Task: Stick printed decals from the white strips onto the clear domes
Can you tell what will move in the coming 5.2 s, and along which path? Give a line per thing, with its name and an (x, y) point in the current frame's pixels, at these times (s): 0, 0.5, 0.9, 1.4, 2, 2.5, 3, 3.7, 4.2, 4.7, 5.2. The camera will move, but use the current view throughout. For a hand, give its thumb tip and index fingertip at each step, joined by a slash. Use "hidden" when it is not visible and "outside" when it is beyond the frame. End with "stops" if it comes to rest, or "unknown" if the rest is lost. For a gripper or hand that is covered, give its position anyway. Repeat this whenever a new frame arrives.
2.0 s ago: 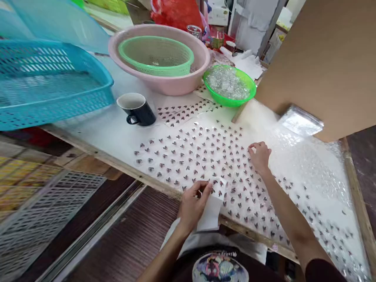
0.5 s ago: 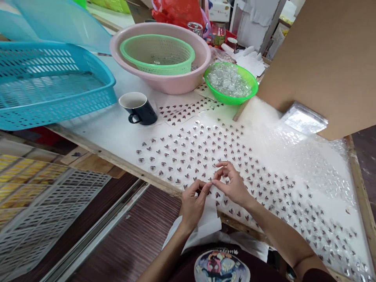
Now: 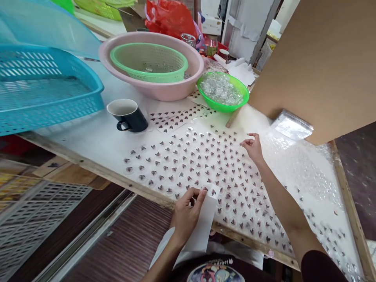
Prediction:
white decal backing strip: (203, 219) (203, 220) (204, 220) (204, 220) (205, 224) (205, 225) (205, 224) (204, 227) (203, 227) (203, 225) (203, 229)
right hand: (243, 141)/(249, 135) (237, 146)/(237, 136) (243, 140)/(243, 141) (241, 140)/(241, 137) (213, 192)/(216, 198) (214, 191)/(215, 189) (214, 191)/(216, 195) (205, 188)/(209, 172) (245, 145)/(251, 138) (243, 146)/(244, 138) (251, 151)/(253, 153)

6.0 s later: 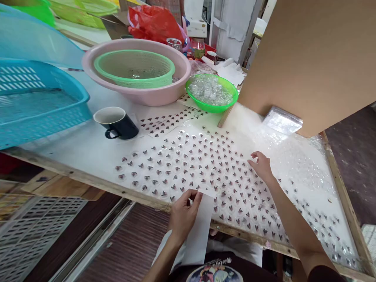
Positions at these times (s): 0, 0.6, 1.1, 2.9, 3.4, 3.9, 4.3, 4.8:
white decal backing strip: (200, 229) (201, 228) (238, 226) hidden hidden hidden hidden hidden
white strip of printed decals: (172, 124) (172, 124) (172, 124) (172, 124) (175, 122) (179, 120) (240, 164) (216, 221)
left hand: (200, 193)/(199, 200) (201, 192)/(199, 200) (240, 201)/(235, 202) (159, 128)/(155, 124) unknown
right hand: (249, 159)/(250, 156) (247, 170)/(247, 169) (247, 218)/(242, 211) unknown

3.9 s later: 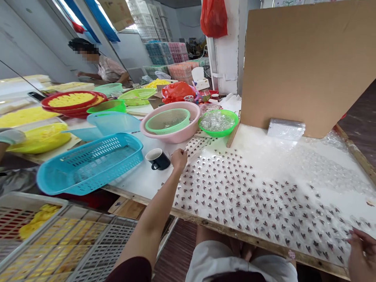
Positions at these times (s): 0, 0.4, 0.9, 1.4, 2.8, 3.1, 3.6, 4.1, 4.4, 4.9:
white strip of printed decals: (196, 147) (234, 167) (216, 204) (199, 226) (233, 233) (231, 248) (224, 250) (219, 254) (220, 251) (223, 252)
left hand: (186, 152)/(185, 153) (211, 188)/(210, 191) (212, 233)/(199, 211) (207, 237)/(205, 228) (230, 224)/(222, 237) (230, 234)/(225, 243) (217, 236)/(215, 241) (212, 235)/(210, 242) (215, 234)/(215, 240) (220, 234)/(220, 239)
right hand: (349, 231)/(350, 229) (240, 189)/(238, 184) (218, 190)/(224, 177) (218, 252)/(200, 226) (234, 218)/(233, 206) (232, 220)/(236, 201) (265, 172)/(268, 164) (262, 174)/(259, 166) (262, 173)/(260, 166) (270, 171)/(269, 172)

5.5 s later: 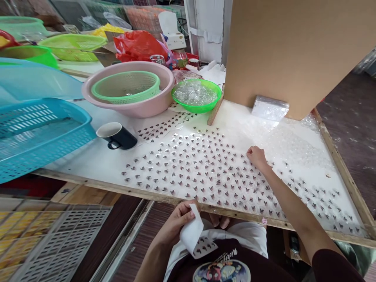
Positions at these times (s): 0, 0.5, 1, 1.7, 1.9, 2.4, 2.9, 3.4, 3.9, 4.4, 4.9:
white strip of printed decals: (194, 235) (192, 234) (192, 235) (191, 236) (191, 235) (189, 230) (193, 242) (193, 237) (202, 220) (210, 206) (208, 210)
right hand: (248, 153)/(248, 155) (249, 155)/(248, 155) (249, 154)/(248, 156) (249, 155)/(250, 158) (249, 155)/(249, 155) (247, 155)/(245, 155) (194, 207)/(193, 199) (200, 196)/(204, 194) (207, 189)/(208, 177) (257, 154)/(266, 147) (262, 155)/(266, 147)

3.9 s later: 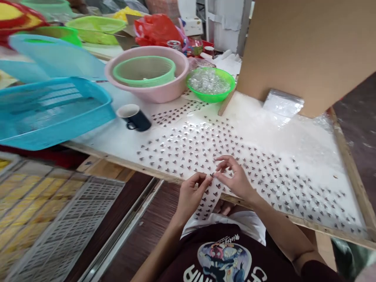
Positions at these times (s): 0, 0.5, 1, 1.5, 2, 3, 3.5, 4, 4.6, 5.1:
white strip of printed decals: (210, 200) (217, 189) (215, 193) (216, 192) (215, 192) (220, 190) (223, 189) (224, 190) (229, 189) (225, 188)
left hand: (211, 178)/(208, 184) (216, 179)/(214, 182) (215, 180)/(213, 184) (215, 180)/(213, 184) (215, 179)/(213, 185) (218, 179)/(216, 184) (223, 179)/(221, 183) (222, 178)/(219, 185) (227, 179)/(224, 186) (225, 177)/(224, 183)
right hand: (216, 172)/(218, 162) (266, 146)/(276, 140) (270, 149)/(274, 142) (270, 148)/(272, 141) (262, 147)/(261, 148) (236, 173)/(236, 170) (230, 179)/(230, 180) (232, 173)/(232, 171) (243, 167)/(250, 158) (281, 148)/(289, 142)

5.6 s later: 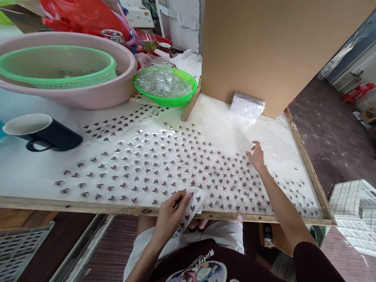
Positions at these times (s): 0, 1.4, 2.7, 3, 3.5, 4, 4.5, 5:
white strip of printed decals: (192, 208) (212, 207) (234, 215) (215, 222) (198, 226) (184, 205) (171, 159) (169, 155)
left hand: (191, 196)/(189, 203) (212, 193)/(209, 200) (235, 193)/(228, 205) (215, 202)/(210, 213) (199, 204)/(193, 216) (183, 183)/(177, 196) (169, 135)/(168, 145) (165, 136)/(165, 146)
right hand: (249, 151)/(252, 143) (218, 198)/(220, 192) (244, 191)/(246, 178) (220, 198)/(225, 180) (206, 199)/(214, 182) (223, 164)/(235, 156) (211, 137)/(217, 130) (208, 138)/(210, 130)

